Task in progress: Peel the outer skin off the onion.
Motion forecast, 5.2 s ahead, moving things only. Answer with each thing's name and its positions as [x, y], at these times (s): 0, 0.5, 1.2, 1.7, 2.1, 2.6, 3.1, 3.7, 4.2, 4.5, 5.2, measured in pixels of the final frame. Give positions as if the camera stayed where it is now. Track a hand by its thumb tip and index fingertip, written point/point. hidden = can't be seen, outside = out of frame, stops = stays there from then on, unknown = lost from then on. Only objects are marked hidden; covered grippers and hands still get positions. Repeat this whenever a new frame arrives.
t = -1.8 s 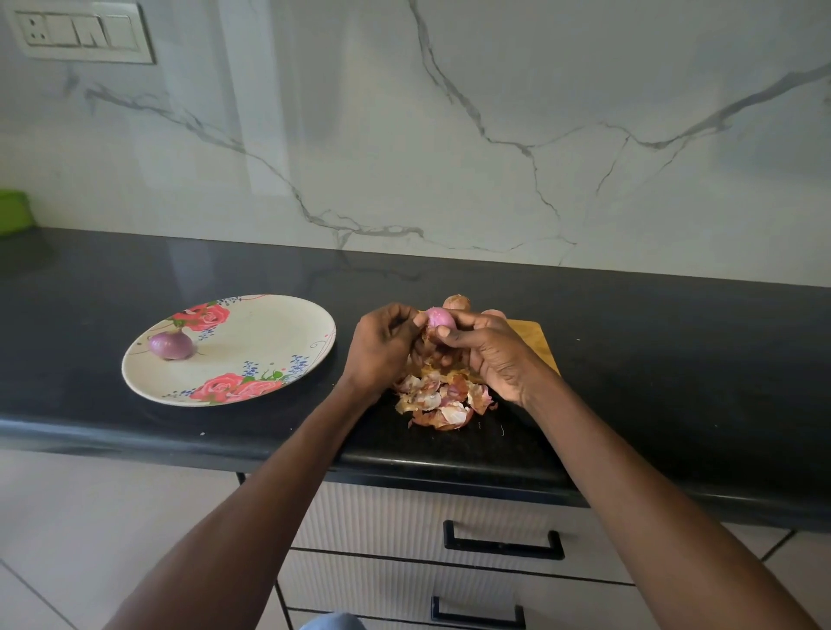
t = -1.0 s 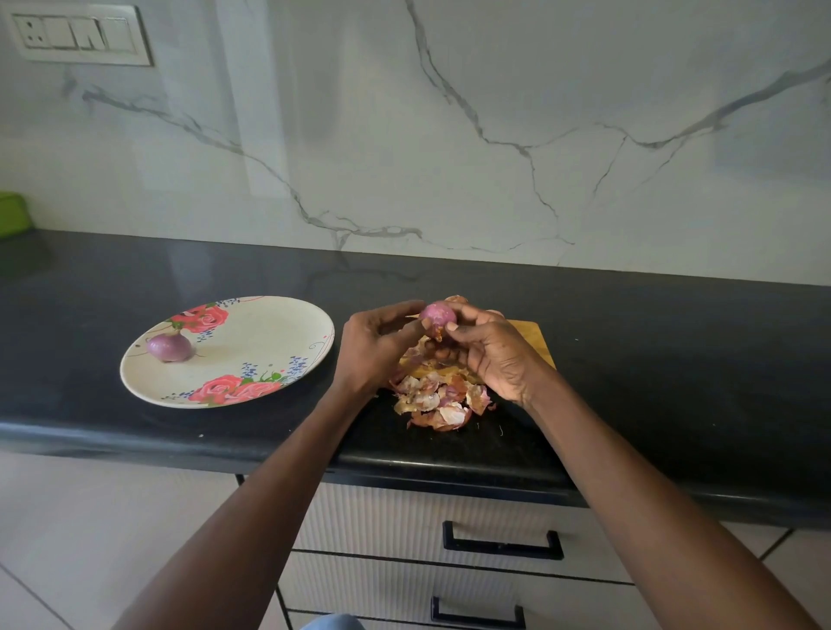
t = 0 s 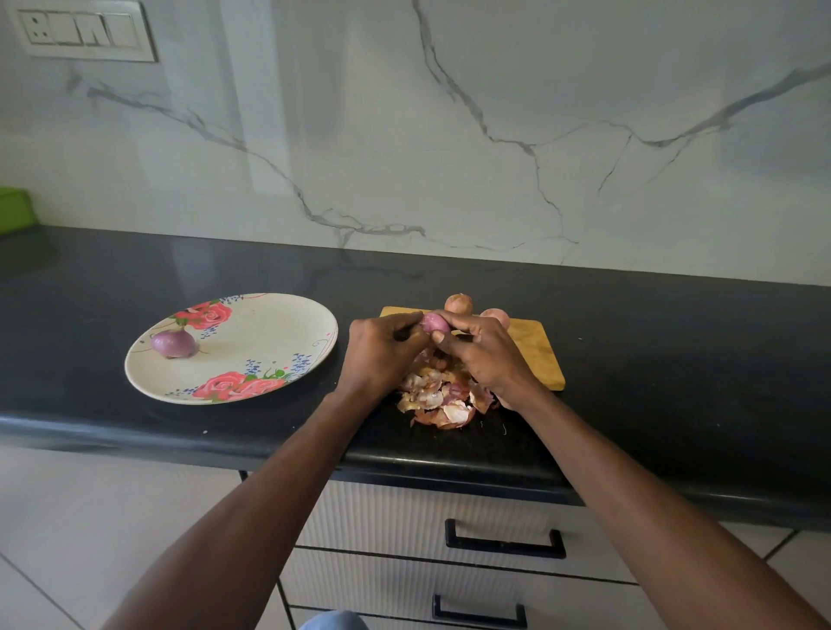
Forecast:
left hand: [426, 329]/[414, 305] [418, 323]/[416, 308] [422, 316]/[425, 308] [427, 325]/[425, 317] [427, 323]/[427, 311] [407, 316]/[409, 302] [432, 321]/[425, 299] [423, 323]/[422, 306] [422, 320]/[424, 307] [418, 321]/[423, 308] [393, 309]/[396, 303]
right hand: [432, 330]/[422, 311] [434, 337]/[424, 313] [440, 337]/[430, 309] [429, 331]/[431, 314] [432, 330]/[427, 310] [453, 315]/[444, 304] [444, 317]/[434, 304] [442, 323]/[432, 306] [444, 331]/[432, 312] [445, 329]/[431, 312] [440, 338]/[424, 314]

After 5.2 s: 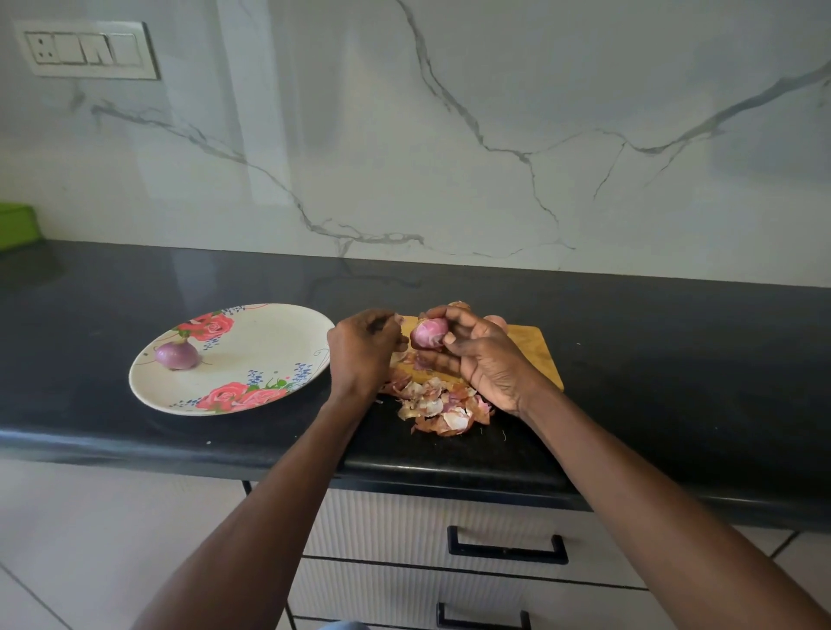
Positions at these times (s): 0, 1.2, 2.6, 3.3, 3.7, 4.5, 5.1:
small red onion: [431, 334] [438, 338] [436, 322] [435, 330] [431, 328] [443, 319] [451, 318]
left hand: [394, 317]/[396, 311] [427, 338]/[424, 323] [429, 327]/[420, 306] [431, 328]/[426, 313] [429, 324]/[423, 325] [399, 319]/[404, 315] [402, 322]/[411, 320]
right hand: [440, 345]/[424, 322] [438, 339]/[432, 323] [446, 329]/[440, 312] [431, 340]/[437, 328] [435, 335]/[436, 321] [455, 321]/[441, 310] [460, 317]/[447, 307]

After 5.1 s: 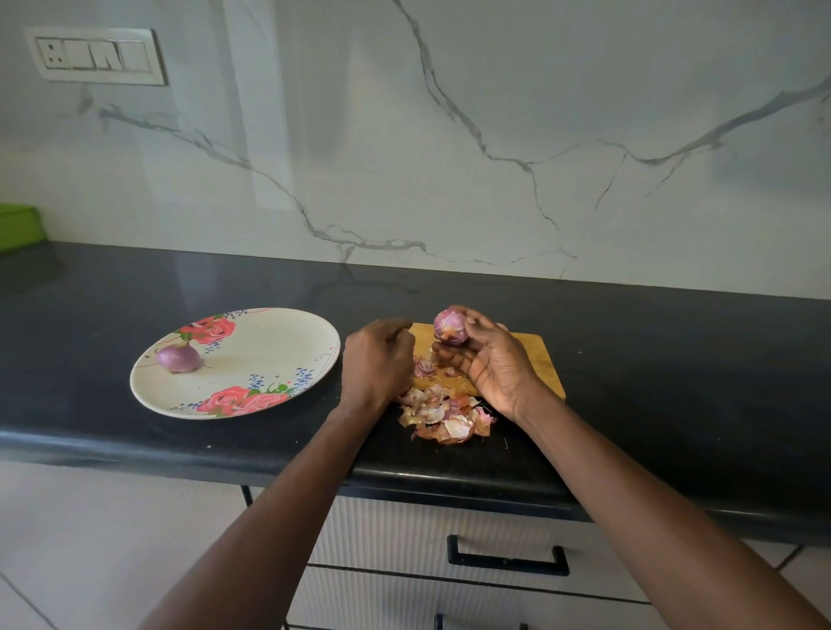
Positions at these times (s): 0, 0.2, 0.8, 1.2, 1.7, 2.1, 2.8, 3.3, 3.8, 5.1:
small red onion: [451, 326] [447, 326] [434, 341] [431, 343] [429, 343] [433, 334] [442, 333] [435, 341] [432, 347] [444, 329]
left hand: [402, 329]/[411, 328] [406, 333]/[410, 312] [426, 335]/[424, 321] [423, 338]/[425, 325] [420, 335]/[418, 327] [394, 326]/[400, 322] [432, 337]/[426, 317] [415, 331]/[411, 313] [407, 325]/[411, 323] [426, 333]/[429, 319]
right hand: [460, 325]/[447, 315] [454, 327]/[441, 317] [437, 337]/[428, 324] [426, 338]/[427, 329] [427, 344]/[418, 329] [441, 336]/[430, 325] [439, 330]/[435, 317] [433, 346]/[433, 323] [425, 365]/[430, 333] [452, 328]/[438, 323]

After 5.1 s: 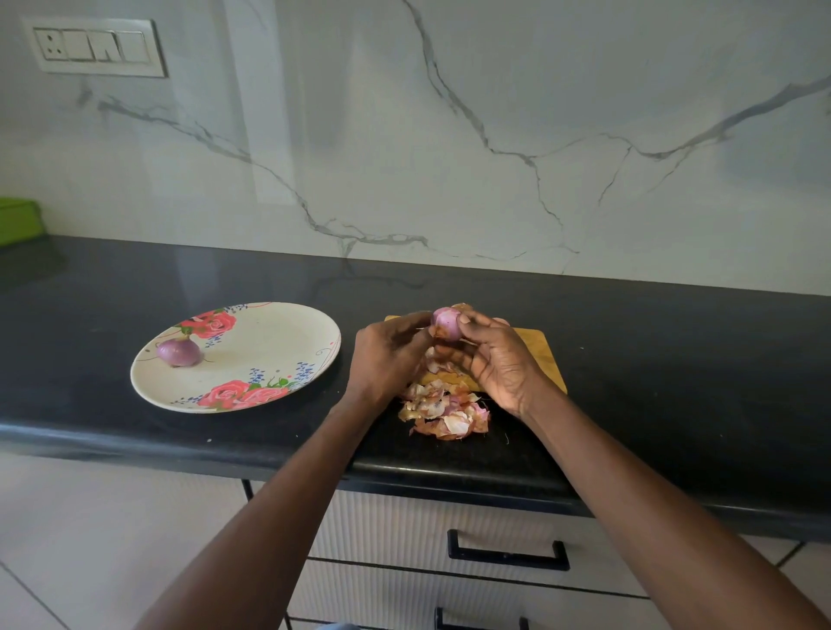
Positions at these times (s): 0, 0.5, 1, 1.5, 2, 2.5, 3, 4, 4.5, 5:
small red onion: [447, 323] [443, 330] [434, 335] [438, 324] [444, 330] [439, 335] [434, 340] [444, 335] stops
left hand: [429, 327]/[432, 313] [430, 333]/[428, 315] [423, 330]/[420, 320] [398, 323]/[407, 324] [430, 328]/[416, 305] [435, 332]/[432, 316] [436, 333]/[428, 325] [392, 321]/[394, 314] [430, 326]/[422, 309] [437, 336]/[434, 319]
right hand: [455, 322]/[440, 317] [449, 329]/[435, 321] [441, 334]/[425, 321] [453, 326]/[434, 315] [455, 325]/[441, 313] [449, 330]/[433, 319] [443, 337]/[427, 325] [449, 338]/[442, 328] [458, 325]/[446, 317] [462, 320]/[445, 319]

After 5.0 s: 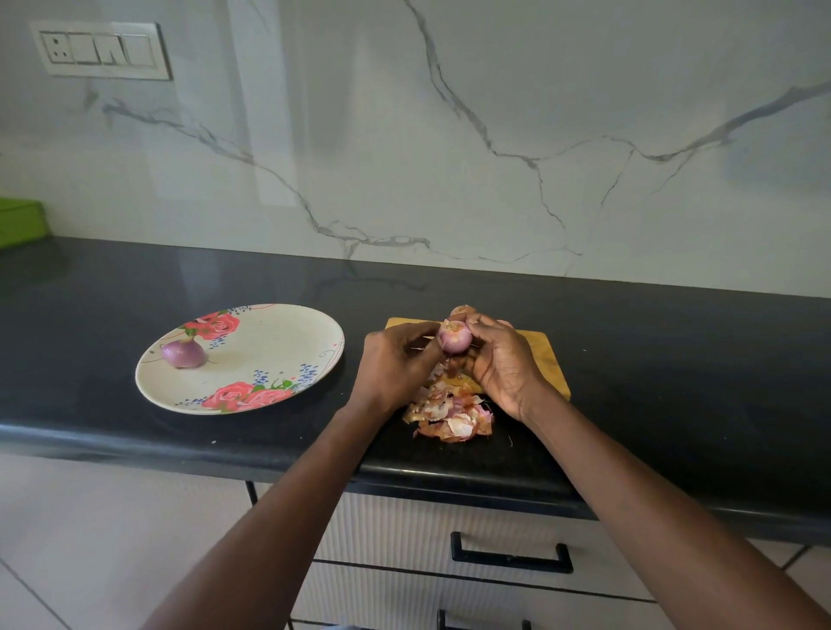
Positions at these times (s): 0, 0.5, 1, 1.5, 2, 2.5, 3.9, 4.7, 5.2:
left hand: [441, 339]/[438, 321] [438, 337]/[438, 315] [430, 332]/[441, 323] [397, 313]/[398, 345] [429, 329]/[433, 323] [427, 324]/[421, 338] [429, 330]/[436, 313] [436, 332]/[432, 318] [395, 320]/[400, 308]
right hand: [466, 323]/[449, 321] [464, 320]/[444, 326] [457, 319]/[440, 325] [454, 330]/[436, 324] [450, 336]/[435, 320] [449, 327]/[433, 333] [448, 333]/[441, 316] [440, 344]/[443, 329] [457, 338]/[441, 321]

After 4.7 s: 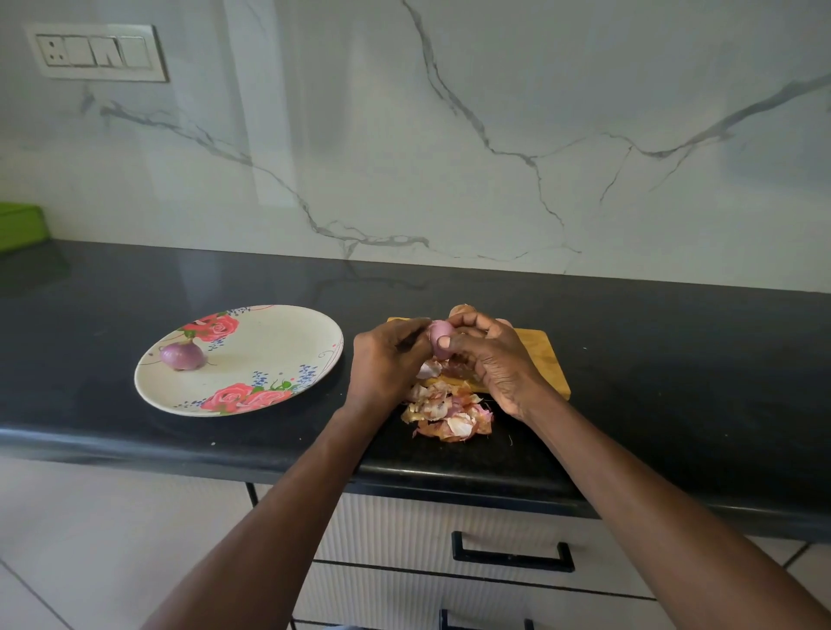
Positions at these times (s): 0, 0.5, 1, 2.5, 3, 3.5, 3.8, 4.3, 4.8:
small red onion: [440, 338] [446, 333] [446, 337] [442, 326] [438, 335] [440, 329] [440, 334] [451, 323] [441, 332]
left hand: [434, 332]/[430, 317] [393, 320]/[398, 308] [437, 334]/[436, 323] [429, 319]/[426, 324] [424, 324]/[420, 334] [425, 323]/[433, 312] [424, 328]/[428, 325] [414, 310]/[414, 341] [433, 324]/[426, 332]
right hand: [439, 344]/[441, 329] [456, 338]/[439, 321] [457, 337]/[438, 327] [440, 333]/[439, 317] [434, 349]/[439, 328] [441, 335]/[434, 322] [441, 339]/[433, 327] [463, 319]/[448, 315] [449, 326]/[439, 323]

